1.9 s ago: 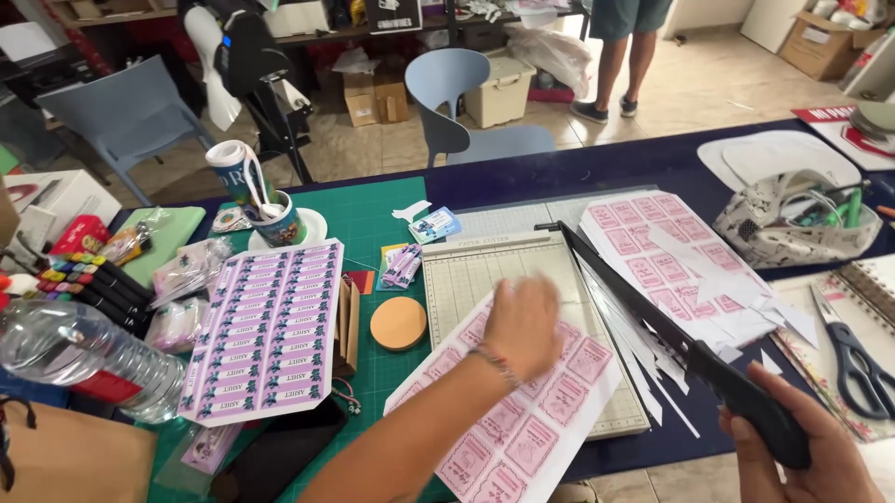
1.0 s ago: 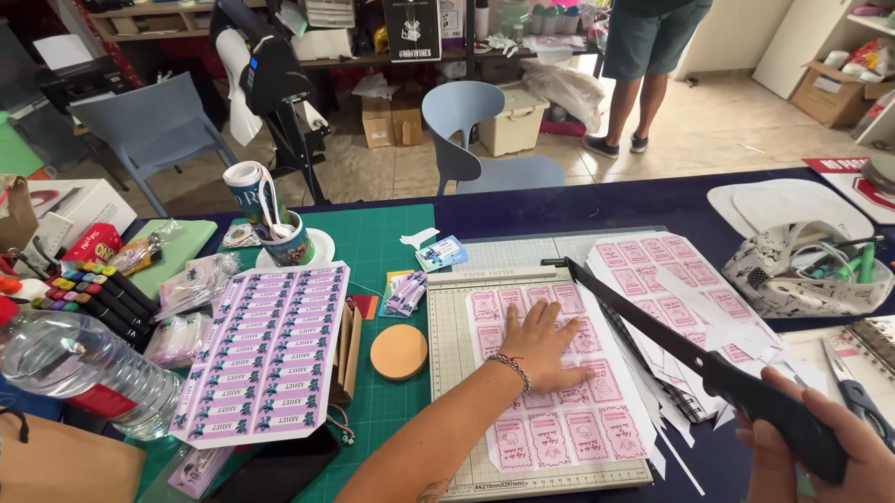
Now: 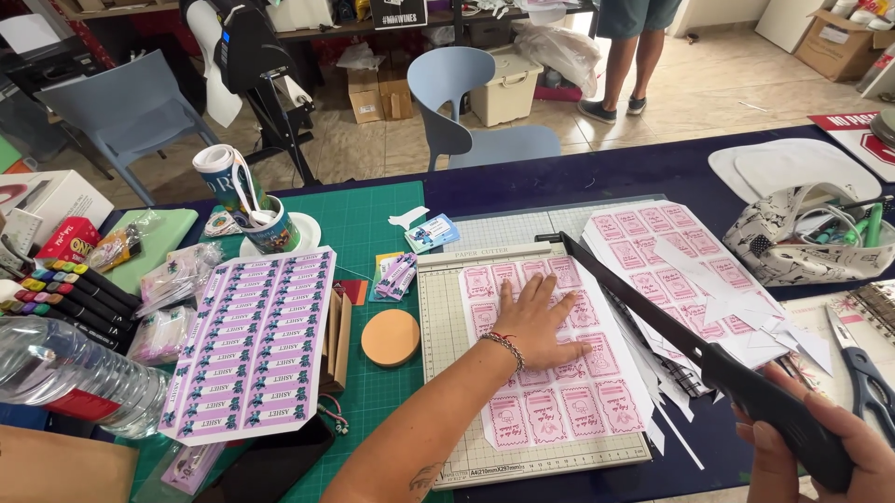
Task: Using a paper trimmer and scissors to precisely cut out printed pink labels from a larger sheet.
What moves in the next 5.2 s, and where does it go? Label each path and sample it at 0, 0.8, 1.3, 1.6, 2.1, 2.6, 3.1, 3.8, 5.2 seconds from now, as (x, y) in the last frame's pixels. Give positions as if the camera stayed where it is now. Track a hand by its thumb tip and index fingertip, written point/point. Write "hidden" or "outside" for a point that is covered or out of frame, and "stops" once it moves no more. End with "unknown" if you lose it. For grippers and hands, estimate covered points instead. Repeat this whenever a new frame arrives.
left hand: (592, 348)/(576, 293) (603, 367)/(579, 292) (601, 373)/(576, 294) stops
right hand: (769, 413)/(806, 406) (773, 424)/(811, 411) (769, 434)/(819, 418) stops

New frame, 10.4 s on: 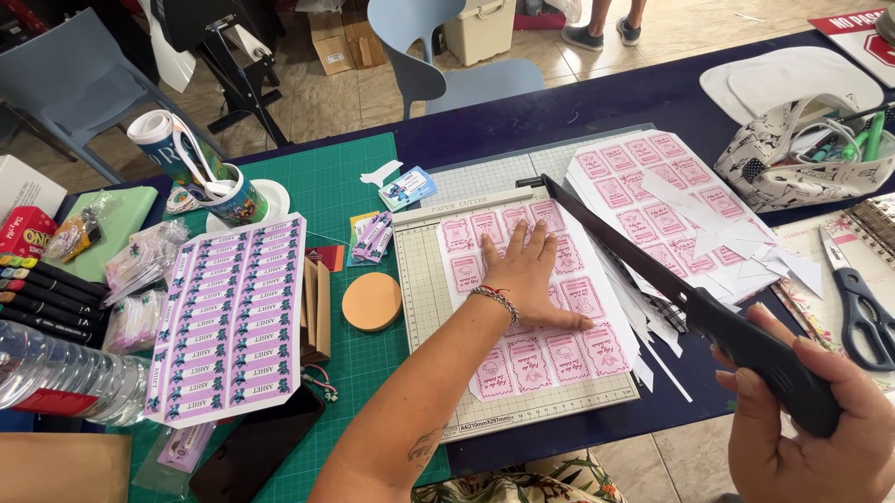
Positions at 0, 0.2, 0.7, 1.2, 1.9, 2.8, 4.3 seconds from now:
black paper trimmer blade arm: (687, 295) (687, 295) (687, 295) (686, 297) (684, 297) (681, 304) (623, 313)
right hand: (751, 368)/(802, 353) (749, 367)/(799, 353) (748, 367)/(798, 350) (749, 372)/(799, 355) (747, 370)/(796, 353) (741, 384)/(789, 366) (686, 425)/(696, 384)

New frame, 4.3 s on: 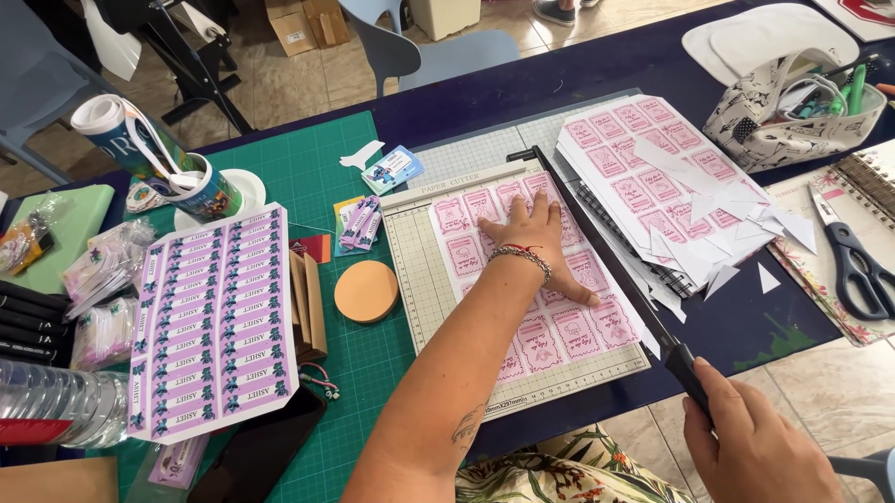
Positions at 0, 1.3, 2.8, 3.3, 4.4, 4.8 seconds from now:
black paper trimmer blade arm: (628, 289) (684, 288) (709, 140) (712, 169) (719, 196) (726, 194)
left hand: (603, 308)/(556, 203) (593, 296)/(540, 213) (600, 285)/(561, 193) (590, 286)/(554, 193) stops
right hand: (698, 397)/(707, 356) (754, 392)/(786, 352) (836, 148)/(798, 99) (832, 204)/(794, 145) (824, 243)/(812, 182) (831, 245)/outside

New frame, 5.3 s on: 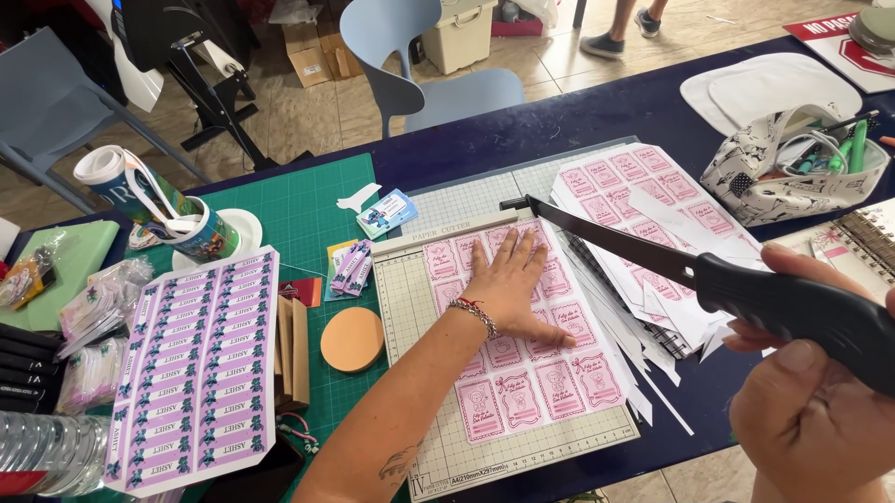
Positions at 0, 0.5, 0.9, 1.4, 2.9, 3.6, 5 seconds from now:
black paper trimmer blade arm: (695, 272) (695, 272) (695, 273) (695, 273) (676, 340) (626, 363) (675, 330)
right hand: (807, 336)/(893, 280) (801, 334)/(790, 276) (807, 334)/(793, 279) (807, 334)/(785, 276) (837, 423)/(758, 365) outside/(685, 445) (755, 415)/(798, 368)

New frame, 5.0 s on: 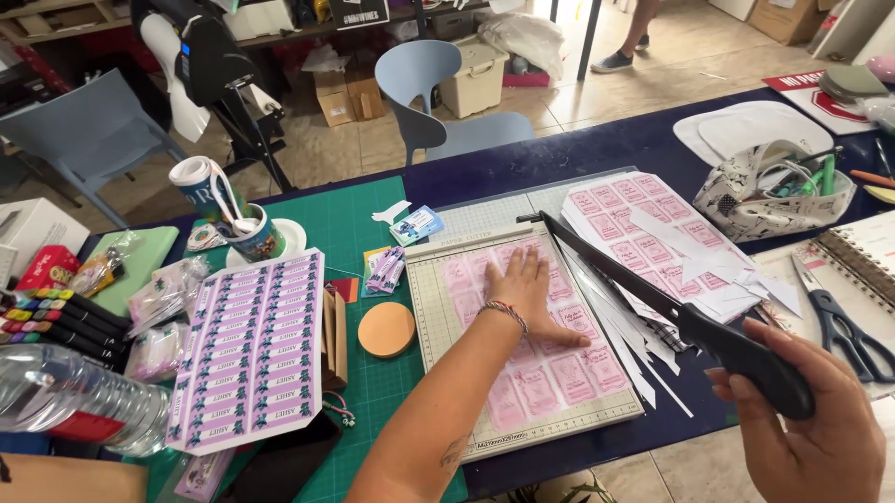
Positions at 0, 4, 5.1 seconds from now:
sheet of pink labels: (531, 331) (539, 304) (538, 304)
black paper trimmer blade arm: (671, 310) (647, 330) (646, 337)
left hand: (589, 346)/(544, 258) (590, 325)/(561, 274) (595, 333)/(564, 278)
right hand: (738, 376)/(770, 334) (762, 420)/(735, 392) (759, 441)/(734, 405)

